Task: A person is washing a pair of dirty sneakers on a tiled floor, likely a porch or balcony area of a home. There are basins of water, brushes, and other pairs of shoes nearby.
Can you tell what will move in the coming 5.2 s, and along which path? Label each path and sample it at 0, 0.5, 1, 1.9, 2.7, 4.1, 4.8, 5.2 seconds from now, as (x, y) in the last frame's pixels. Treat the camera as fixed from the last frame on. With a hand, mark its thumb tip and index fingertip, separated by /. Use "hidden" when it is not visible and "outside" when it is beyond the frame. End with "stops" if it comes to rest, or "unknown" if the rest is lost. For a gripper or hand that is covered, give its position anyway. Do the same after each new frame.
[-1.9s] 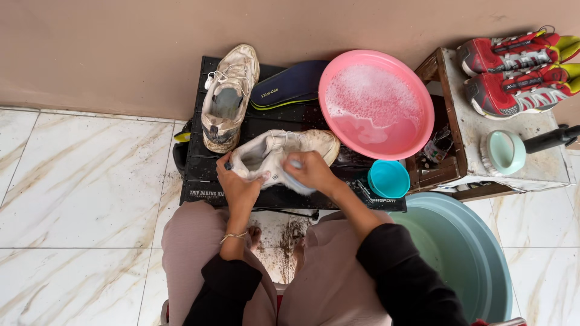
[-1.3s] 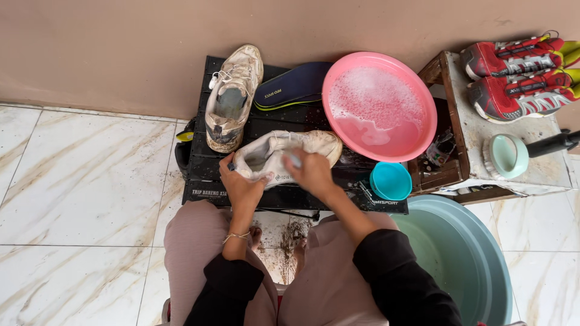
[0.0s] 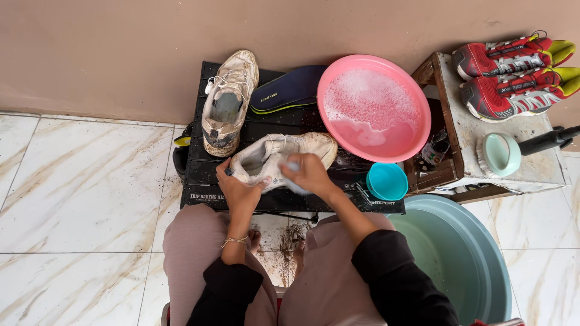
small pale blue scrub brush: (294, 177) (312, 168) (294, 178) (300, 159) (313, 164) (328, 149) (303, 173) (287, 182)
left hand: (267, 178)/(232, 159) (267, 179)/(231, 160) (265, 177)/(231, 158) (266, 178)/(231, 159) (268, 180)/(231, 162) (269, 184)/(231, 163) (266, 184)/(225, 171) (263, 179)/(221, 177)
right hand: (280, 167)/(284, 168) (295, 160)/(301, 159) (283, 173)/(288, 176) (286, 157)/(291, 156) (298, 152)/(301, 153) (325, 143)/(328, 139) (287, 173)/(293, 168) (275, 177)/(284, 177)

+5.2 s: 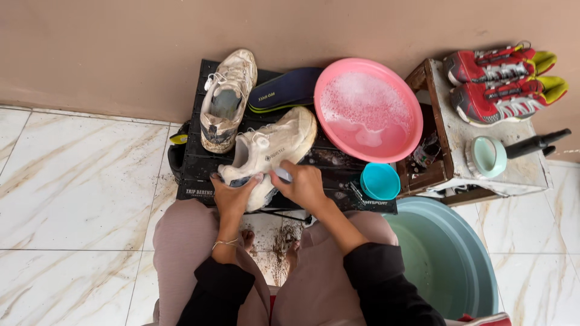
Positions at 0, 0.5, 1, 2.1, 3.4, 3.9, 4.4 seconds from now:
dirty white sneaker: (270, 154) (272, 158) (277, 167) (275, 164) (284, 162) (276, 163) (275, 165)
small pale blue scrub brush: (284, 176) (319, 142) (336, 148) (312, 171) (340, 182) stops
small turquoise cup: (380, 181) (380, 181) (380, 181) (380, 181) (380, 182) (331, 158) (327, 153)
left hand: (260, 174)/(217, 172) (263, 178)/(220, 171) (247, 196)/(224, 163) (277, 178)/(277, 152) (284, 183)/(283, 147) (283, 181)/(288, 158) (281, 182)/(287, 159)
right hand: (271, 172)/(280, 173) (305, 140)/(316, 139) (338, 134)/(337, 137) (302, 172)/(306, 170) (364, 203)/(374, 203) (328, 185)/(335, 183) (327, 180)/(333, 176)

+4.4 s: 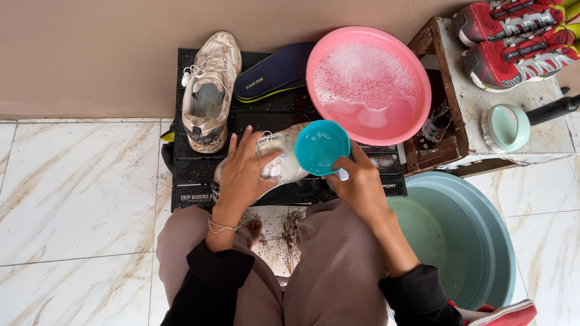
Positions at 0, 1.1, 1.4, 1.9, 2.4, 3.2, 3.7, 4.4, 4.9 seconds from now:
small pale blue scrub brush: (341, 174) (341, 174) (341, 174) (342, 158) (364, 106) (281, 168) (283, 150) (273, 165) (271, 188)
small turquoise cup: (323, 148) (389, 169) stops
left hand: (278, 180)/(281, 154) (272, 168)/(272, 151) (272, 171)/(271, 152) (274, 175)/(273, 156) (278, 184)/(270, 156) (268, 174)/(263, 159) (271, 188)/(240, 135) (259, 202)/(241, 137) (250, 184)/(212, 161)
right hand: (327, 174)/(333, 170) (376, 188)/(388, 189) (374, 177)/(384, 172) (344, 151)/(350, 141) (354, 108)/(366, 105) (270, 175)/(278, 168) (271, 154)/(282, 148) (263, 163)/(281, 165) (260, 183)/(276, 185)

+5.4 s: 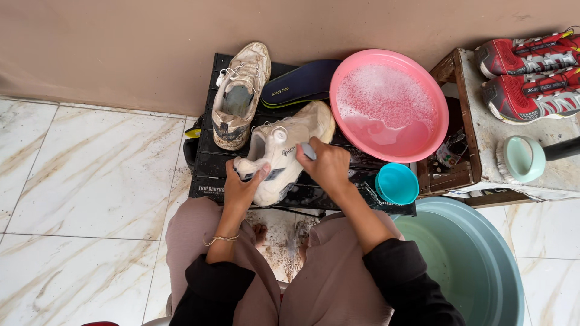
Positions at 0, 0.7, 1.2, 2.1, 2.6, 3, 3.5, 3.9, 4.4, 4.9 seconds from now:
small pale blue scrub brush: (308, 152) (322, 148) (298, 178) (328, 138) (348, 147) (326, 160) (293, 188) (308, 170) (293, 191) (317, 163)
left hand: (269, 163)/(243, 156) (271, 170)/(246, 161) (269, 171)/(245, 162) (266, 176)/(246, 166) (251, 184)/(237, 157) (296, 189)/(299, 142) (286, 167)/(296, 137) (285, 165)/(296, 137) (286, 168)/(296, 138) (287, 172)/(297, 140)
right hand: (299, 149)/(313, 152) (314, 145)/(322, 150) (287, 169)/(299, 181) (319, 135)/(329, 138) (344, 135)/(348, 140) (317, 160)/(322, 160) (289, 194)/(291, 191) (303, 172)/(306, 173) (287, 194)/(289, 193) (308, 167)/(314, 164)

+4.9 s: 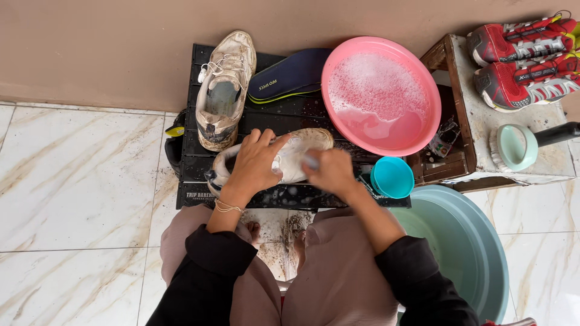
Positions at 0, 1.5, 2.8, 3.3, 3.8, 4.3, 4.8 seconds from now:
dirty white sneaker: (270, 160) (274, 160) (277, 160) (270, 160) (272, 169) stops
small pale blue scrub brush: (311, 162) (317, 149) (325, 151) (343, 153) (338, 158) (333, 161) (339, 157)
left hand: (280, 173)/(289, 139) (282, 179)/(286, 134) (285, 178)/(286, 133) (282, 180)/(286, 127) (288, 192)/(293, 145) (301, 174)/(301, 155) (296, 198)/(306, 165)
right hand: (301, 167)/(308, 162) (309, 152)/(316, 147) (319, 150)/(324, 152) (337, 149)/(341, 153) (330, 157)/(339, 159) (325, 159)/(326, 161) (328, 157)/(339, 155)

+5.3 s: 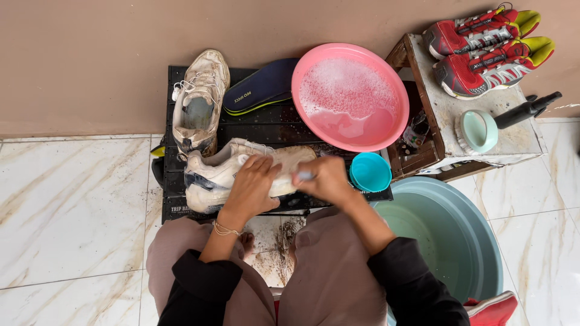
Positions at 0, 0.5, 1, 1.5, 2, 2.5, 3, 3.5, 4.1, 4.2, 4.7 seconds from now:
small pale blue scrub brush: (305, 176) (295, 181) (309, 164) (290, 191) (310, 162) (310, 162) (293, 184) (313, 153) (312, 156) (296, 176) (307, 175)
left hand: (277, 200)/(282, 167) (275, 199)/(281, 168) (278, 201)/(278, 174) (278, 199)/(280, 174) (278, 201)/(281, 172) (277, 203)/(282, 172) (279, 206)/(277, 177) (277, 203)/(279, 171) stops
right hand: (286, 181)/(298, 177) (280, 188)/(287, 179) (291, 164)/(306, 170) (277, 189)/(296, 196) (292, 158)/(311, 168) (294, 161)/(306, 167) (279, 183)/(298, 191) (299, 149)/(311, 153) (301, 150)/(315, 163) (282, 171)/(290, 178) (291, 178)/(302, 174)

